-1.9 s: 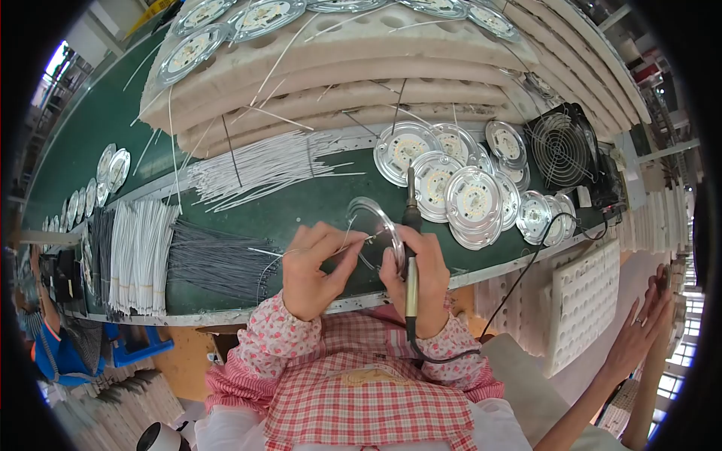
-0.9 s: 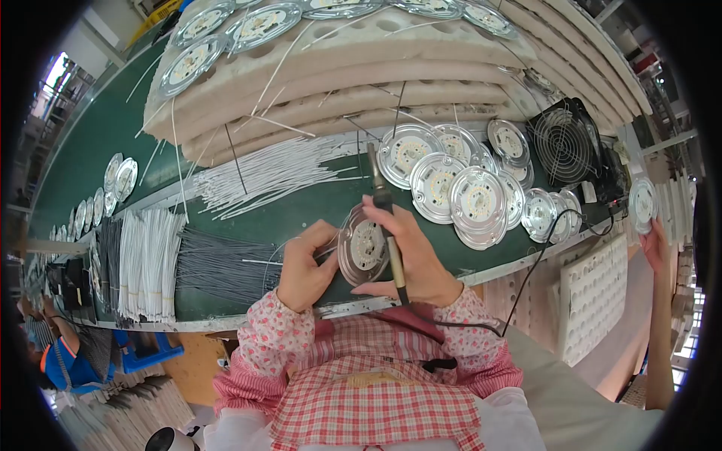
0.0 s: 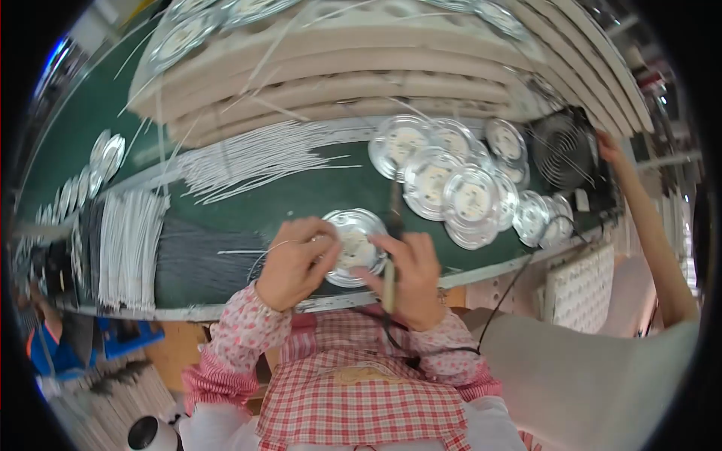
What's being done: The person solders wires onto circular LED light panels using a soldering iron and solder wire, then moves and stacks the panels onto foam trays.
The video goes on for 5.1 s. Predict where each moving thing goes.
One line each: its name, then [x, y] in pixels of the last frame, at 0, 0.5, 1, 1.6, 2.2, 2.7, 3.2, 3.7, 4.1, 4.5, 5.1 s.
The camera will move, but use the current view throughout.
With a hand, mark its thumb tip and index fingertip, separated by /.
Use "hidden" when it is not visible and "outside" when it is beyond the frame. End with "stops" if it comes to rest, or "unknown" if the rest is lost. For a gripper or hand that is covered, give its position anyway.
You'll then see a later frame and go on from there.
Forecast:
soldering iron: [393, 250] [415, 290] [418, 282] [393, 242] [401, 250] [438, 232] [452, 212] [460, 227] [399, 267] [493, 210] [480, 216]
thin solder wire: [269, 250] [266, 253] [271, 259] [276, 283] hidden hidden hidden hidden [252, 275] [216, 257] [169, 230]
round LED panel: [353, 247] [356, 247] [355, 247] [352, 246] [350, 251] hidden outside outside outside hidden hidden
round LED panel: [470, 200] [470, 200] [470, 200] [470, 200] [470, 200] [470, 200] [470, 200] [470, 200] [470, 200] [468, 198] [445, 217]
white lead wire: [241, 251] [241, 251] [243, 251] [243, 252] [231, 265] hidden hidden hidden hidden hidden hidden
left hand: [334, 252]/[332, 250] [338, 261]/[329, 261] [333, 257]/[342, 243] [318, 269]/[344, 239] [349, 253]/[350, 231] unknown
right hand: [360, 273]/[379, 235] [396, 279]/[388, 267] [410, 263]/[399, 262] [353, 277]/[377, 227] [344, 304]/[386, 239] [381, 264]/[433, 208] [406, 241]/[446, 196] [428, 245]/[450, 214] [374, 285]/[377, 270] [451, 226]/[489, 181] [421, 257]/[466, 195]

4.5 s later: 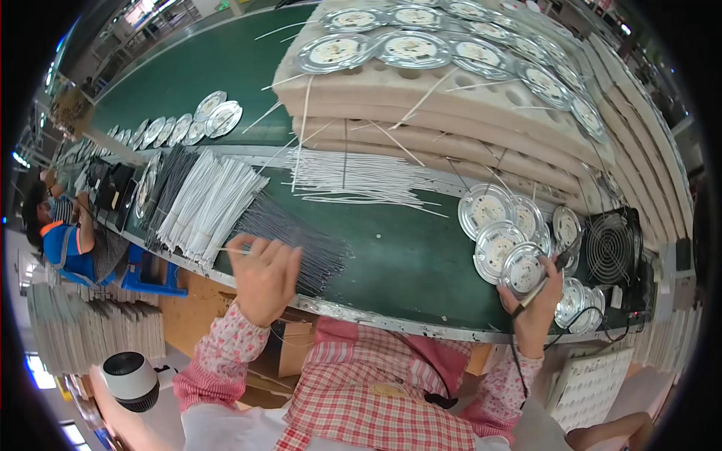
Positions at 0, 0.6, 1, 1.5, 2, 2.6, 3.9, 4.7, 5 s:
soldering iron: [541, 284] [531, 285] [476, 279] [470, 277] [463, 275] [462, 279] [471, 331] [456, 331] [455, 332]
thin solder wire: [315, 247] [278, 208] [330, 248] [326, 247] [323, 254] [327, 247] [318, 248] [325, 274] [325, 262]
round LED panel: [523, 269] [504, 279] [449, 289] [445, 289] [430, 285] [423, 285] [413, 272] stops
black lead wire: hidden hidden [436, 261] [433, 263] [421, 267] hidden hidden hidden hidden
left hand: [297, 256]/[289, 260] [342, 227]/[347, 219] [424, 288]/[432, 281] [421, 287]/[432, 278] [413, 287]/[425, 278] [406, 280]/[414, 272] [402, 283]/[395, 283] [402, 283]/[402, 280] [403, 282]/[403, 272]
right hand: [504, 289]/[545, 259] [475, 307]/[526, 264] [430, 335]/[470, 260] [434, 336]/[461, 260] [406, 331]/[449, 261] [395, 315]/[456, 261] [459, 320]/[459, 305] [448, 321]/[444, 308] [445, 321]/[441, 309]

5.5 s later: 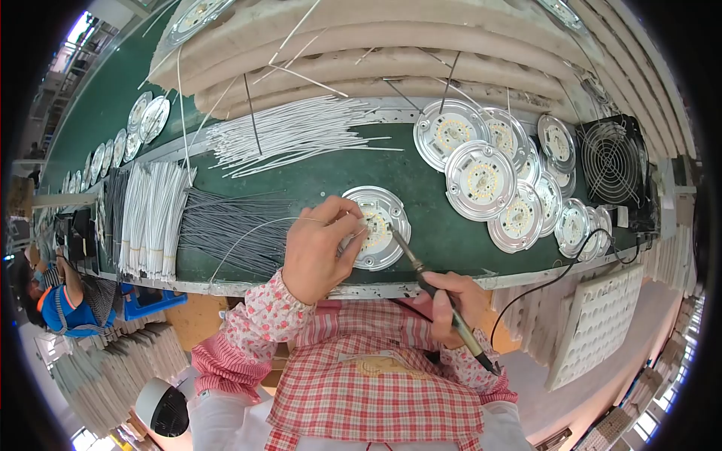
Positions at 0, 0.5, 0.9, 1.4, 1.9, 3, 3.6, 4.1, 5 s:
soldering iron: [443, 301] [437, 292] [431, 282] [419, 236] [435, 293] [437, 284] [433, 291] [397, 229] [491, 261]
thin solder wire: [255, 228] [253, 224] [251, 219] [249, 242] [251, 241] [257, 247] [258, 244] [280, 266] [327, 224]
round LED panel: [372, 228] [370, 229] [368, 229] [368, 229] [372, 230] [376, 231] [376, 231] [372, 232] [448, 222]
left hand: [360, 237]/[355, 234] [355, 231]/[349, 226] [355, 234]/[348, 226] [356, 273]/[368, 224] [355, 257]/[346, 221] [359, 234]/[359, 231] [348, 241]/[366, 224] [340, 253]/[365, 227] [435, 237]/[441, 225]
right hand: [433, 291]/[427, 274] [419, 278]/[418, 261] [417, 269]/[413, 254] [401, 244]/[411, 209] [420, 280]/[420, 263] [422, 275]/[417, 265] [416, 280]/[413, 266] [361, 269]/[387, 214] [458, 251]/[475, 226]

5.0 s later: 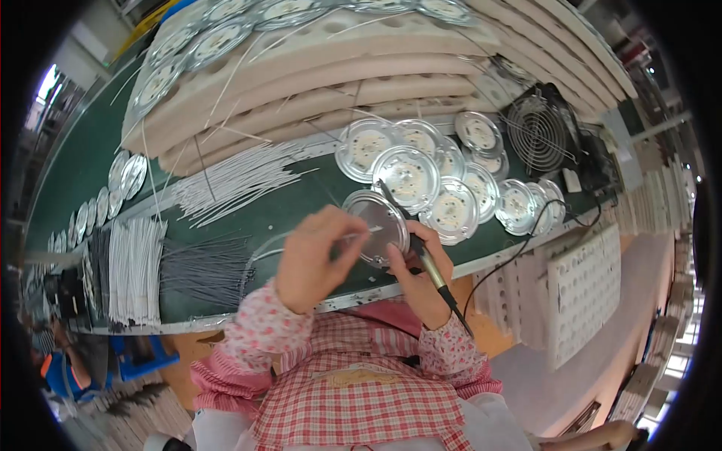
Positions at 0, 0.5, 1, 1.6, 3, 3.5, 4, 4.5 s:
soldering iron: [423, 253] [416, 256] [386, 233] [368, 224] [388, 281] [393, 278] [355, 253] [408, 223]
thin solder wire: [266, 245] [269, 256] [247, 250] [235, 243] [232, 269] [238, 283] [261, 289] hidden
round LED panel: [376, 228] [373, 232] [352, 257] [344, 250] [331, 251] [331, 251] [328, 251] [386, 220]
white lead wire: [271, 254] [267, 257] [260, 252] [247, 262] [240, 258] [239, 259] [238, 261] [277, 266]
black lead wire: hidden [326, 193] [348, 199] hidden [340, 189] [344, 190] hidden hidden
left hand: [360, 240]/[361, 228] [356, 244]/[359, 233] [335, 262]/[339, 247] [327, 243]/[322, 244] [315, 260]/[315, 253] [303, 268]/[316, 246] [305, 278]/[320, 252] [134, 179]/[121, 193]
right hand: [390, 251]/[400, 225] [387, 255]/[398, 229] [344, 301]/[372, 223] [332, 285]/[361, 204] [374, 280]/[367, 269] [381, 275]/[370, 268] [333, 286]/[346, 237] [360, 288]/[392, 180]

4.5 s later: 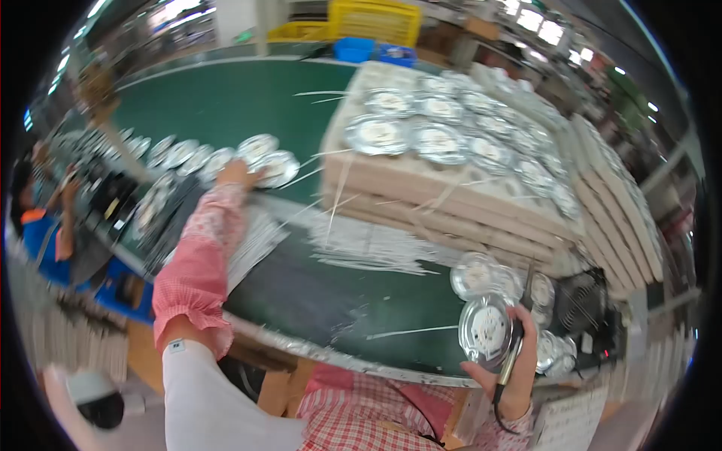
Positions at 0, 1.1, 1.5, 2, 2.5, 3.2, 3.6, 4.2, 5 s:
soldering iron: [516, 336] [520, 135] [605, 358] [558, 414] [588, 420] hidden [628, 199] [596, 214] hidden
round LED panel: [486, 330] [427, 52] [394, 76] [398, 76] [398, 76] hidden hidden hidden hidden
white foam tray: [570, 423] [570, 423] [570, 423] [570, 423] [587, 437] [670, 108] [448, 69] [459, 124] [468, 127]
left hand: [266, 170]/[241, 169] [423, 50]/[419, 59] [364, 56]/[354, 56] [254, 44]/[264, 33] [338, 98]/[335, 108] outside/[447, 35] [255, 38]/[295, 40] [337, 93]/[336, 95] [293, 160]/[271, 133]
right hand: [464, 366]/[518, 310] [467, 154]/[520, 98] [594, 354]/[612, 340] [549, 408]/[566, 406] [580, 416]/[598, 411] unknown

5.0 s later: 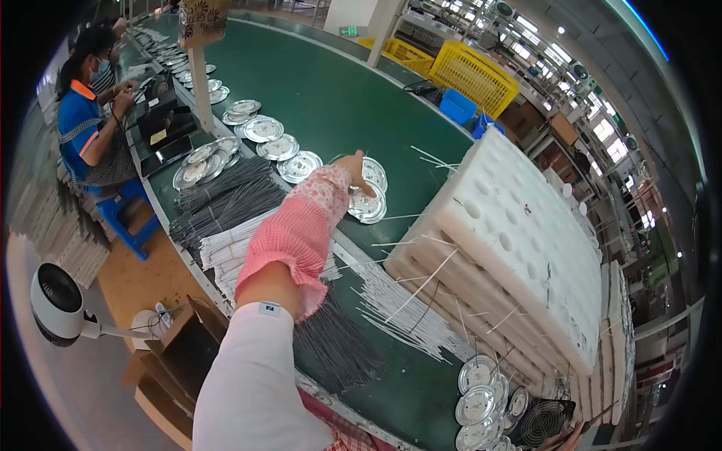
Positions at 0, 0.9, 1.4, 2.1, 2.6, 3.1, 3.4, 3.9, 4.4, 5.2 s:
soldering iron: hidden [548, 429] hidden hidden hidden [555, 429] [537, 450] outside [453, 441] [433, 408]
bunch of round LED panels: [364, 192] [339, 190] [353, 178] [200, 159] [196, 160] [209, 155] stops
round LED panel: [299, 167] [299, 167] [299, 167] [299, 167] [299, 167] [299, 167] [299, 167] [295, 96] [413, 402] [406, 402]
left hand: [370, 198]/[358, 157] [334, 197]/[338, 173] [354, 175]/[358, 161] [195, 152]/[162, 163] [194, 162]/[173, 156] [193, 134]/[191, 130] [311, 162]/[298, 144] [272, 116]/[296, 96] [417, 429]/[436, 411] [381, 341]/[389, 337]
right hand: [561, 434]/[583, 422] [543, 432]/[563, 416] [542, 434]/[562, 421] [542, 426]/[564, 411] [542, 434]/[560, 417] [539, 437]/[555, 424] outside/[549, 440] outside [436, 439]/[449, 432] [399, 424]/[434, 396]

